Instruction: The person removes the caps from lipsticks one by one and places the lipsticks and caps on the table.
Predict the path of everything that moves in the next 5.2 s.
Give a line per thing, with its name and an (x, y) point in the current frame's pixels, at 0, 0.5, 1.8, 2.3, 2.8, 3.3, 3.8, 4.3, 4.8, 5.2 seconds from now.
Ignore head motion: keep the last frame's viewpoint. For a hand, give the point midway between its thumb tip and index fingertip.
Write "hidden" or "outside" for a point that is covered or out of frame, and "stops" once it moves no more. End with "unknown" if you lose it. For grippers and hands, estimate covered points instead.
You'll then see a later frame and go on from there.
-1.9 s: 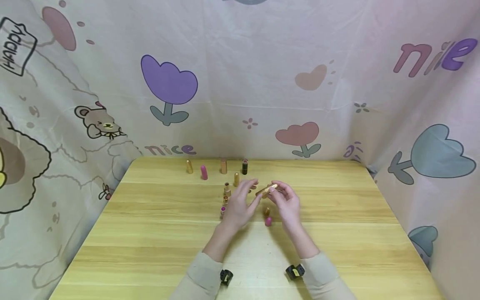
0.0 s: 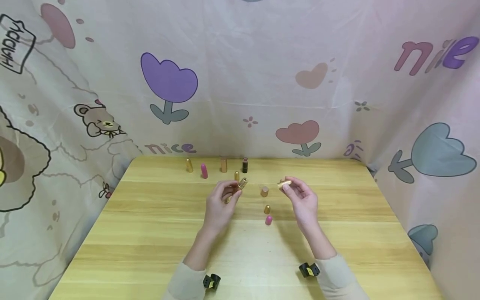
gold lipstick: (239, 187) (224, 195) (219, 228) stops
gold lipstick cap: (284, 184) (277, 200) (270, 234) stops
left hand: (235, 189) (219, 198) (214, 233) (215, 233) (215, 233) (212, 231) (207, 196) (221, 169) (230, 173) (233, 175)
right hand: (281, 184) (272, 200) (266, 237) stops

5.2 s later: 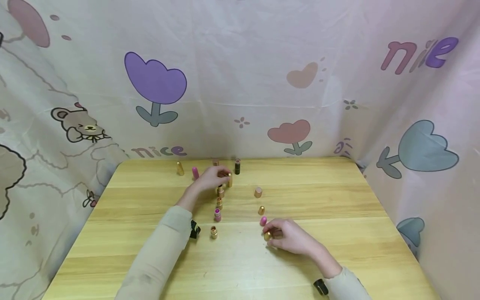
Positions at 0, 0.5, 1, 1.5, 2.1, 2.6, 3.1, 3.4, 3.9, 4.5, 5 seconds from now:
gold lipstick: (229, 183) (230, 184) (229, 176) (233, 181) (243, 194) (244, 196) (250, 197) (259, 197) (276, 209) (275, 231) (274, 245)
gold lipstick cap: (229, 177) (229, 176) (223, 169) (223, 175) (232, 186) (234, 190) (215, 182) (209, 189) (206, 211) (205, 233) (208, 246)
left hand: (225, 177) (225, 174) (218, 168) (217, 174) (228, 187) (230, 191) (211, 184) (205, 190) (202, 214) (203, 237) (204, 250)
right hand: (261, 241) (263, 230) (265, 200) (247, 189) (236, 195) (237, 199) (248, 202) (256, 201) (270, 214) (270, 237) (269, 251)

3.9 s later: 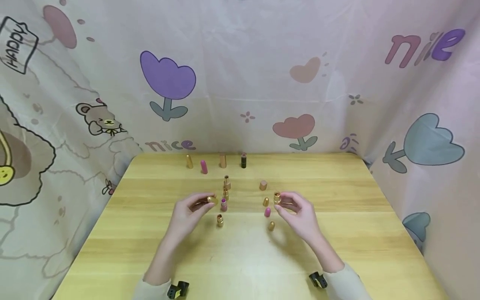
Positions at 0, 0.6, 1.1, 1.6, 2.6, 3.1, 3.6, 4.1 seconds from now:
gold lipstick: (277, 198) (277, 220) (276, 233) stops
gold lipstick cap: (211, 199) (211, 220) (214, 232) (215, 236) stops
left hand: (208, 202) (209, 223) (210, 235) (210, 240) (206, 235) (184, 176) (178, 158) (182, 158)
right hand: (273, 204) (272, 225) (271, 239) (272, 244) stops

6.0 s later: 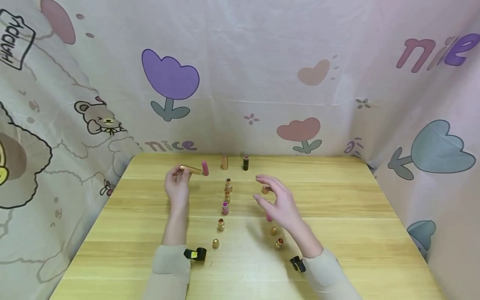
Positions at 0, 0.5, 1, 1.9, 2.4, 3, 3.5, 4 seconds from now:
gold lipstick: (196, 171) (214, 174) (236, 177) (245, 181) (254, 180) (267, 163) (270, 166) (268, 174)
gold lipstick cap: (185, 168) (203, 171) (224, 173) (233, 176) (217, 170) (214, 164) (223, 165) (230, 173)
left hand: (178, 169) (196, 172) (217, 173) (228, 176) (209, 170) (210, 165) (218, 165) (226, 174)
right hand: (250, 189) (234, 179) (233, 178) (238, 182) (251, 182) (263, 166) (264, 167) (263, 176)

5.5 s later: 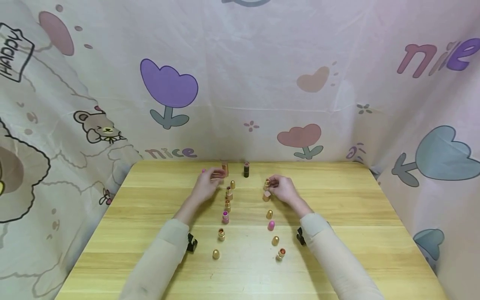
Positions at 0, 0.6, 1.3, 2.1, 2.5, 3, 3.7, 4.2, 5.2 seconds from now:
pink lipstick: (206, 180) (206, 180) (206, 179) (202, 184) (200, 184) (207, 183) (238, 190) (247, 195) (262, 193)
pink lipstick cap: (203, 171) (203, 171) (203, 172) (195, 177) (190, 179) (195, 180) (226, 184) (234, 187) (215, 183)
left hand: (218, 177) (194, 166) (200, 173) (191, 177) (185, 179) (188, 179) (220, 182) (231, 187) (209, 183)
right hand: (263, 187) (264, 188) (265, 188) (274, 182) (275, 176) (262, 174) (237, 189) (237, 195) (257, 195)

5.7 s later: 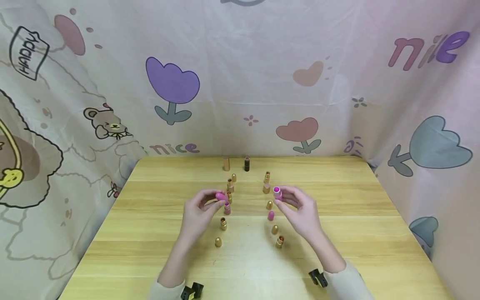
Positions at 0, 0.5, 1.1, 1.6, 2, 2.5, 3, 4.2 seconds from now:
pink lipstick: (277, 194) (282, 221) (290, 242) (286, 255) stops
pink lipstick cap: (222, 197) (221, 223) (212, 245) (213, 253) stops
left hand: (218, 199) (218, 228) (209, 250) (211, 259) (212, 263) (212, 261) (198, 208) (218, 157)
right hand: (272, 198) (275, 226) (282, 249) (279, 262) (279, 266) stops

